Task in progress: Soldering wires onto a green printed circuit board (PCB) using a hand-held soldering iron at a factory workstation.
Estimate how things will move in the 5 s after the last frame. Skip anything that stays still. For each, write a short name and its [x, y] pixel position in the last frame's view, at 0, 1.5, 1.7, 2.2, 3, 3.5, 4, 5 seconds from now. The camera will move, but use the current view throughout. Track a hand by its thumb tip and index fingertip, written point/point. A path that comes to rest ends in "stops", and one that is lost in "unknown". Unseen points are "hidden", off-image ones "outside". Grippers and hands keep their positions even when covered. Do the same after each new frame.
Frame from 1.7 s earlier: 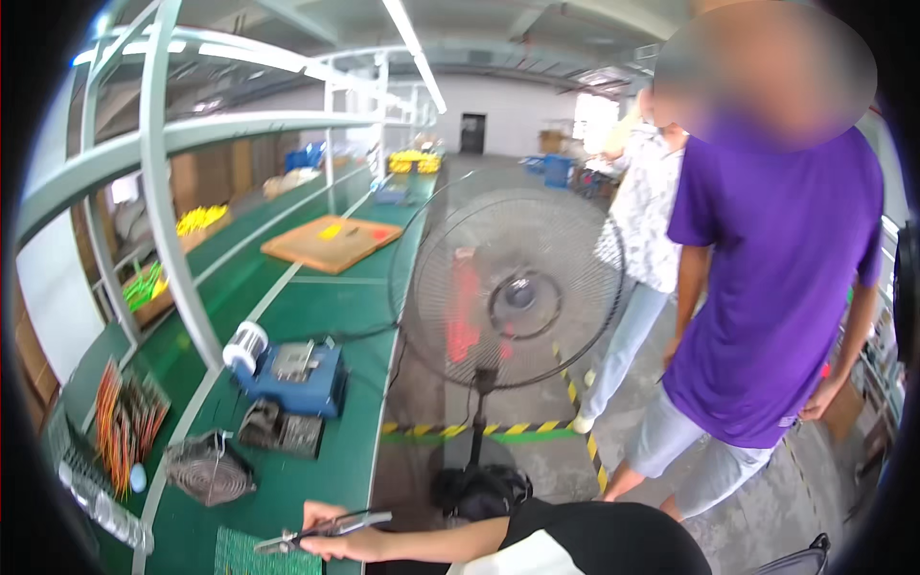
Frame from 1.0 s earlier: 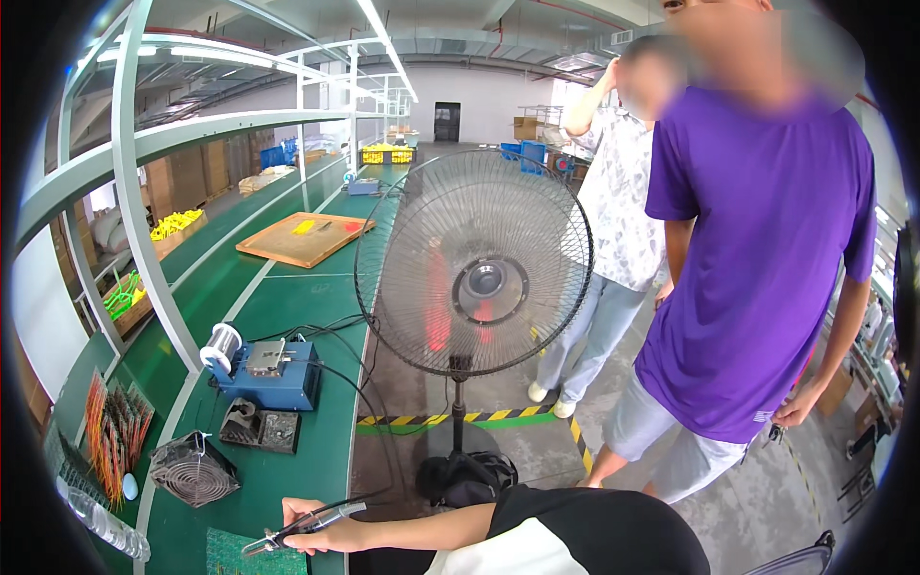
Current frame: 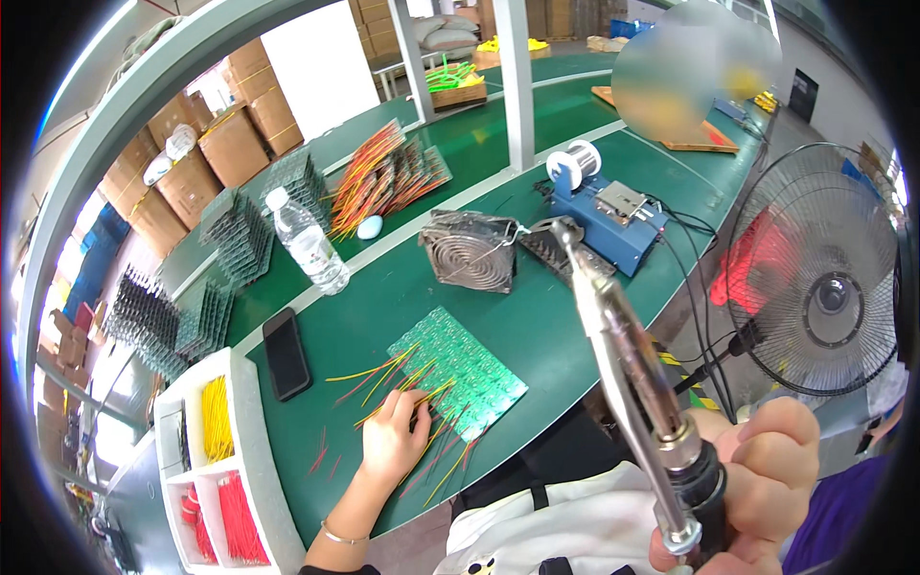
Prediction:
soldering iron with solder feeder: [668, 446] [573, 332] hidden hidden hidden hidden hidden hidden
small bunch of yellow wires: [420, 392] [451, 367] [405, 366] hidden hidden hidden hidden hidden
left hand: [424, 408]/[423, 400] [445, 406]/[434, 399] [435, 383]/[422, 385] [420, 372]/[414, 372] outside unknown
right hand: [678, 519]/outside [533, 347]/[545, 330] [531, 326]/[541, 315] [500, 332]/[509, 321] [507, 319]/[510, 318] [523, 309]/[519, 307] [561, 307]/[547, 306] [509, 299]/[506, 300]

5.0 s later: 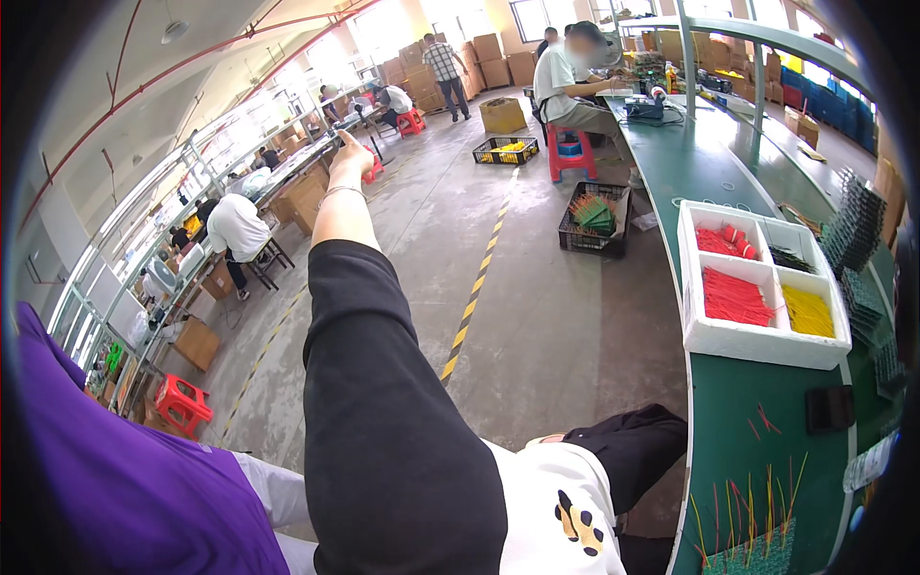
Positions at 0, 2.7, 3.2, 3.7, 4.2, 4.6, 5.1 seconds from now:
small bunch of yellow wires: hidden hidden hidden hidden [622, 403] [673, 502] [753, 525]

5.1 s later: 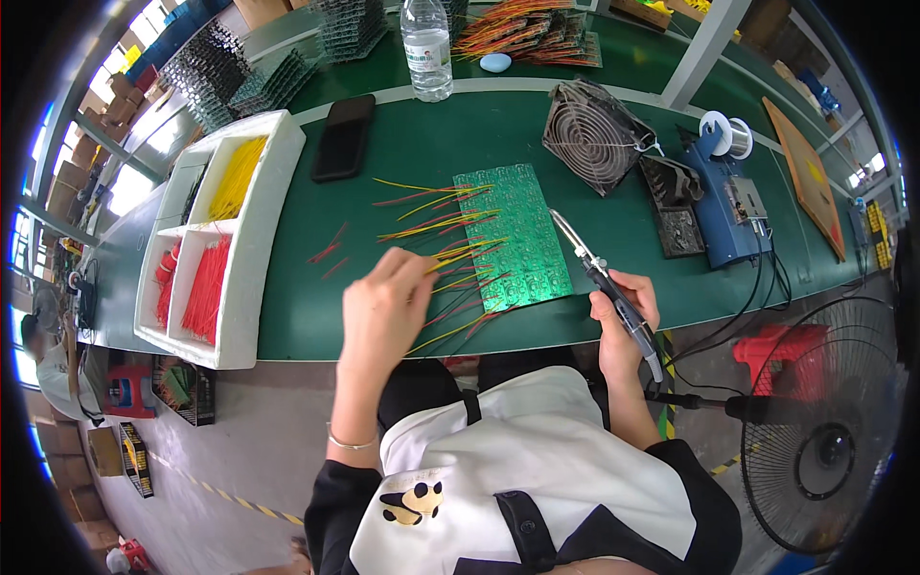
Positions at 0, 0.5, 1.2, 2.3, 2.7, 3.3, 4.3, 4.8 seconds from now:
soldering iron with solder feeder: [611, 292] [607, 281] [590, 287] stops
small bunch of yellow wires: [448, 259] [473, 239] [479, 243] stops
left hand: [433, 272]/[429, 265] [460, 248]/[459, 244] [459, 261]/[469, 241] [457, 264]/[473, 239] [456, 266]/[476, 240] [456, 259]/[472, 237] stops
right hand: [591, 294]/[610, 275] [591, 285]/[598, 275] [578, 288]/[586, 279] [577, 295]/[585, 286] stops

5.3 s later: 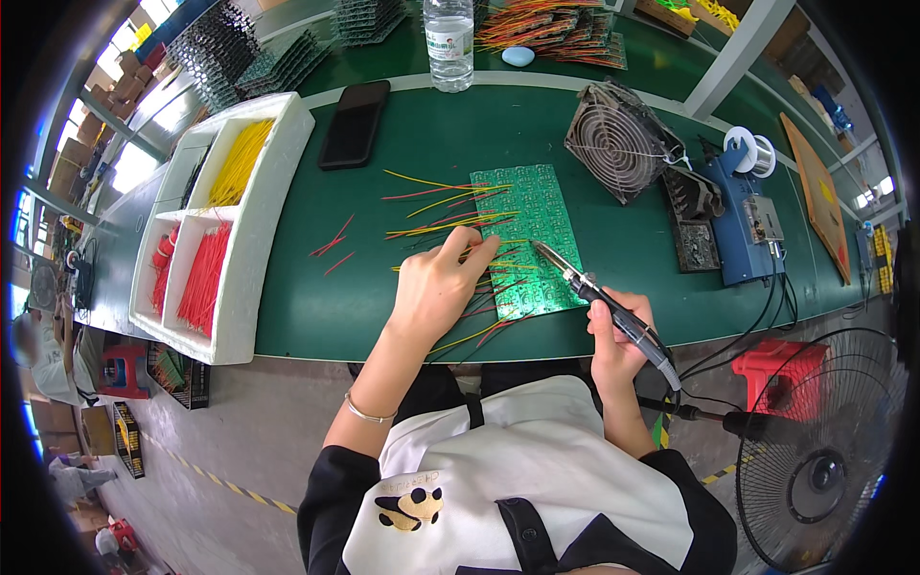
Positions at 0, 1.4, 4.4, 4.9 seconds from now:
left hand: [475, 259]/[495, 241] [474, 260]/[495, 240] [516, 198]/[504, 187] [508, 248]/[495, 253]

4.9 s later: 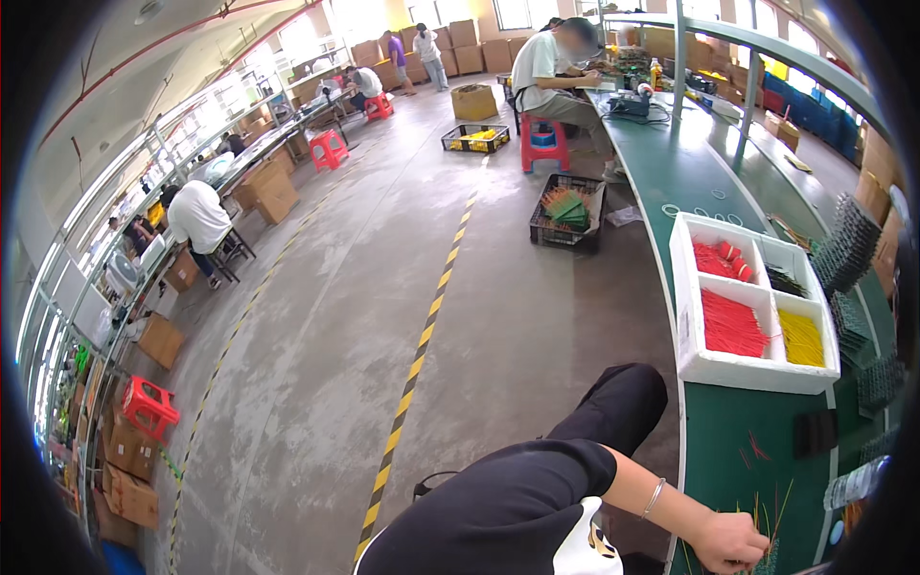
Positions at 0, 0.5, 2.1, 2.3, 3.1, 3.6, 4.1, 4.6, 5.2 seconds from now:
small bunch of yellow wires: hidden [731, 565] [688, 557] [689, 556] [687, 559] [686, 561] [686, 563] [711, 521] [662, 572]
left hand: [745, 574]/[742, 566] [722, 563]/[728, 559] [711, 560]/[718, 559] stops

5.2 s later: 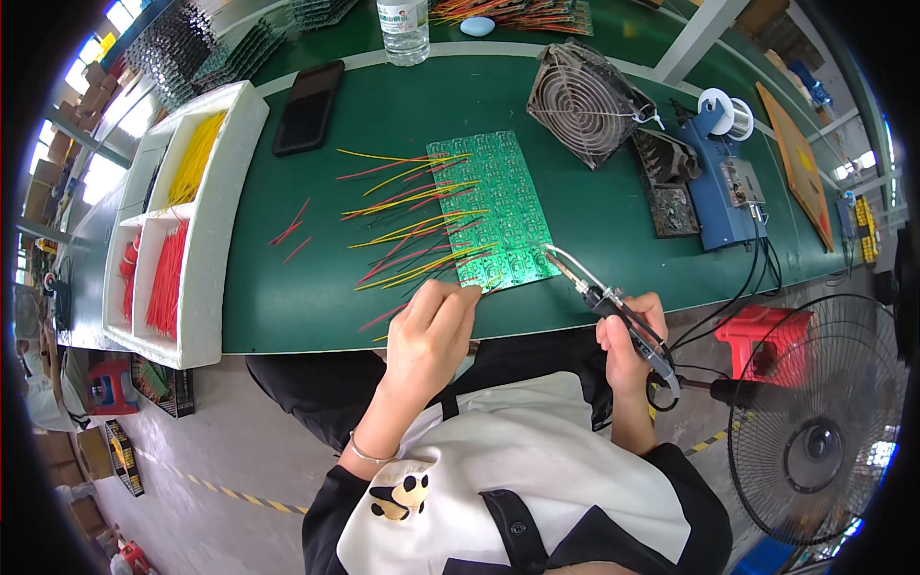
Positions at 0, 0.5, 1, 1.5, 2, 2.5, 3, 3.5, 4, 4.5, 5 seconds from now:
soldering iron with solder feeder: [611, 308] [599, 321] [591, 324] [591, 325] [604, 321] [613, 245] [633, 244] [634, 232] stops
small bunch of yellow wires: [477, 293] [483, 290] [483, 290] [483, 289] [483, 291] [462, 284] [479, 288] [455, 320] stops
small bunch of red wires: hidden hidden hidden hidden hidden hidden hidden [187, 269] [156, 272] [150, 284] [170, 268]
left hand: [469, 299]/[473, 290] [475, 300]/[477, 287] [466, 301]/[477, 291] [468, 298]/[476, 290] [472, 301]/[477, 288] [468, 298]/[471, 284] [483, 308]/[480, 286] [186, 269]/[178, 264] [143, 262]/[148, 261] [138, 266]/[144, 265] [176, 271]/[173, 274]
right hand: [608, 317]/[621, 314] [602, 329]/[618, 327] [592, 334]/[607, 329] [593, 334]/[608, 329] [608, 331]/[619, 327] [622, 253]/[630, 258] [636, 237]/[636, 249] [643, 238]/[640, 247] stops

